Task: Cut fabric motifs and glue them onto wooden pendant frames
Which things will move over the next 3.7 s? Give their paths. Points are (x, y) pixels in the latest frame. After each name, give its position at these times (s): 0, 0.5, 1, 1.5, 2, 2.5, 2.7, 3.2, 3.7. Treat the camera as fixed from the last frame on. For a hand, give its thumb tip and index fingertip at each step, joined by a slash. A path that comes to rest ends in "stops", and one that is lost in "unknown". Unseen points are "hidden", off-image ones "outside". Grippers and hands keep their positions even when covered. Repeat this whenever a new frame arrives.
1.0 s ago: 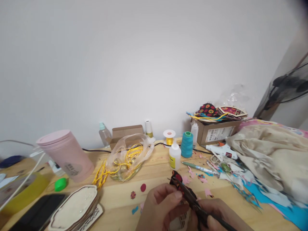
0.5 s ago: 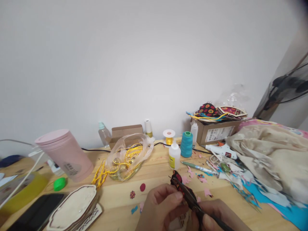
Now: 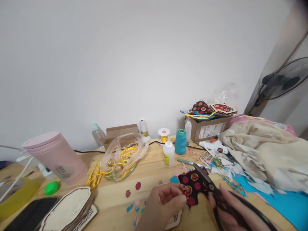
large black scissors: (219, 196) (210, 188) (195, 174) (194, 172) (185, 195) stops
black patterned fabric piece: (196, 185) (189, 188) (191, 180) stops
small dark red fabric cutout: (187, 190) (187, 205) (176, 191) (172, 184) (164, 180) (168, 183) stops
left hand: (186, 197)/(185, 202) (184, 205)/(188, 213) (171, 184)/(177, 190) (173, 185)/(173, 187) (164, 178)/(165, 183) (168, 182)/(170, 189) (168, 183)/(170, 190) (168, 184)/(169, 192) (169, 184)/(169, 196)
right hand: (218, 184)/(214, 207) (198, 208)/(195, 194) (179, 182)/(180, 173) (184, 176)/(181, 173) (182, 218)/(177, 210) (182, 209)/(178, 213) (181, 204)/(181, 214) (181, 204)/(179, 216) (181, 210)/(185, 215)

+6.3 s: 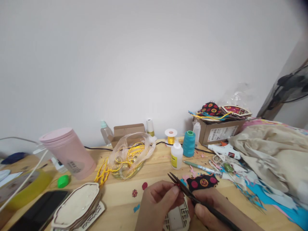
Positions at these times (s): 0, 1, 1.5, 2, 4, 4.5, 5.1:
large black scissors: (195, 200) (232, 202) (234, 196) stops
small dark red fabric cutout: (178, 185) (181, 191) (176, 188) (179, 193) hidden outside outside
wooden lattice pendant frame: (177, 214) (177, 214) (177, 214) (177, 214) (173, 212) (169, 209) (174, 208)
left hand: (180, 186)/(180, 189) (184, 195)/(185, 196) (172, 183)/(178, 188) (182, 196)/(183, 196) outside (139, 184)/(143, 181) (150, 184)/(149, 186)
right hand: (197, 214)/(186, 207) (213, 195)/(205, 196) (181, 187)/(180, 194) (179, 190)/(181, 197) (163, 206)/(163, 208) (155, 216)/(155, 212) (179, 160)/(180, 157)

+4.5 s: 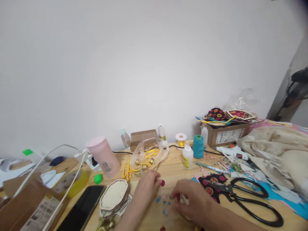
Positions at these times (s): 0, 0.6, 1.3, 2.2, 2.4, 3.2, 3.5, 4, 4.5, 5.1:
round magenta fabric motif: (163, 183) (168, 181) (160, 168) (175, 186) (163, 178) (167, 185) (167, 185) hidden hidden hidden
white glue bottle with yellow label: (188, 157) (186, 158) (187, 157) (196, 166) (200, 164) (201, 167) (197, 170) (191, 172) (190, 173) (193, 170)
left hand: (159, 180)/(162, 178) (168, 180)/(167, 181) (163, 166)/(161, 165) (174, 185)/(175, 180) (165, 177)/(165, 172) (158, 184)/(156, 185) (165, 182)/(163, 176) (185, 208)/(183, 188) (188, 209)/(184, 188) (190, 220)/(183, 186)
right hand: (175, 204)/(174, 201) (191, 160)/(191, 158) (189, 162)/(185, 155) (199, 160)/(193, 161) (200, 162)/(195, 160) (195, 168)/(196, 165) (189, 181)/(190, 167) (182, 182)/(189, 175) (182, 182)/(189, 174) (186, 181)/(187, 171)

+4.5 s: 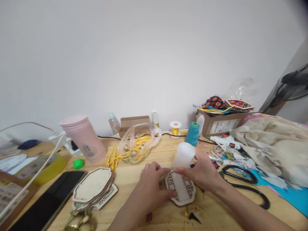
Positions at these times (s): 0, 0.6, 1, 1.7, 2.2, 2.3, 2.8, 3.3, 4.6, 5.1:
red flower fabric motif: hidden hidden hidden hidden hidden hidden hidden hidden (168, 169) (177, 176)
white glue bottle with yellow label: (183, 158) (187, 155) (185, 157) (182, 156) (182, 157) (183, 157) (184, 155) (184, 155) (200, 147) (203, 145)
left hand: (178, 195)/(175, 174) (180, 206)/(174, 172) (179, 206)/(174, 173) (179, 207)/(173, 173) (179, 208)/(173, 173) (178, 208)/(173, 173) (179, 208)/(173, 174) (179, 208)/(173, 175) (169, 169)/(166, 172) (176, 173)/(173, 175)
right hand: (174, 168)/(182, 160) (178, 166)/(180, 157) (175, 167)/(179, 160) (172, 167)/(175, 157) (171, 167)/(175, 161) (171, 167)/(175, 160) (173, 166)/(176, 159) (174, 166)/(176, 157) (193, 146)/(192, 146) (197, 143)/(195, 143)

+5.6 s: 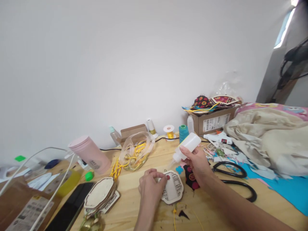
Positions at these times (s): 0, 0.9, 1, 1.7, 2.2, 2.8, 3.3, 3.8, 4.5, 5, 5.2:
white glue bottle with yellow label: (187, 147) (188, 147) (188, 147) (185, 149) (186, 149) (186, 149) (214, 134) (224, 131) (214, 133) (207, 137) (207, 136)
left hand: (165, 175)/(164, 178) (161, 178)/(162, 173) (163, 183)/(165, 175) (172, 198)/(170, 176) (169, 196)/(168, 176) (167, 194)/(169, 176) (168, 196)/(170, 174) (164, 189)/(162, 170) (171, 197)/(171, 177) (173, 196)/(172, 178) (171, 193)/(171, 176)
right hand: (180, 146)/(181, 146) (185, 142)/(185, 142) (187, 141)/(185, 141) (187, 142)/(182, 143) (186, 143)/(182, 144) (187, 143)/(182, 144) (225, 128)/(209, 125) (236, 123)/(222, 122) (221, 127)/(212, 126) (213, 128)/(206, 130) (212, 128)/(204, 130)

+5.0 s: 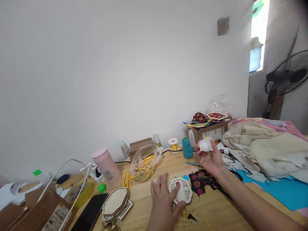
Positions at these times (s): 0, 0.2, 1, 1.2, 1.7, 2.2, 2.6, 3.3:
white glue bottle with yellow label: (205, 145) (205, 144) (203, 145) (203, 145) (203, 145) (203, 146) (200, 149) (199, 149)
left hand: (182, 199)/(180, 184) (180, 198)/(179, 183) (180, 197)/(179, 173) (180, 197)/(181, 177) (180, 197)/(178, 174) (159, 175)/(155, 161) (144, 191)/(144, 186) (164, 182)/(163, 185)
right hand: (209, 138)/(204, 139) (208, 138)/(202, 140) (205, 140)/(202, 140) (207, 139)/(202, 141) (206, 139)/(201, 141) (206, 140)/(201, 141) (202, 143)/(198, 144) (201, 144)/(197, 144)

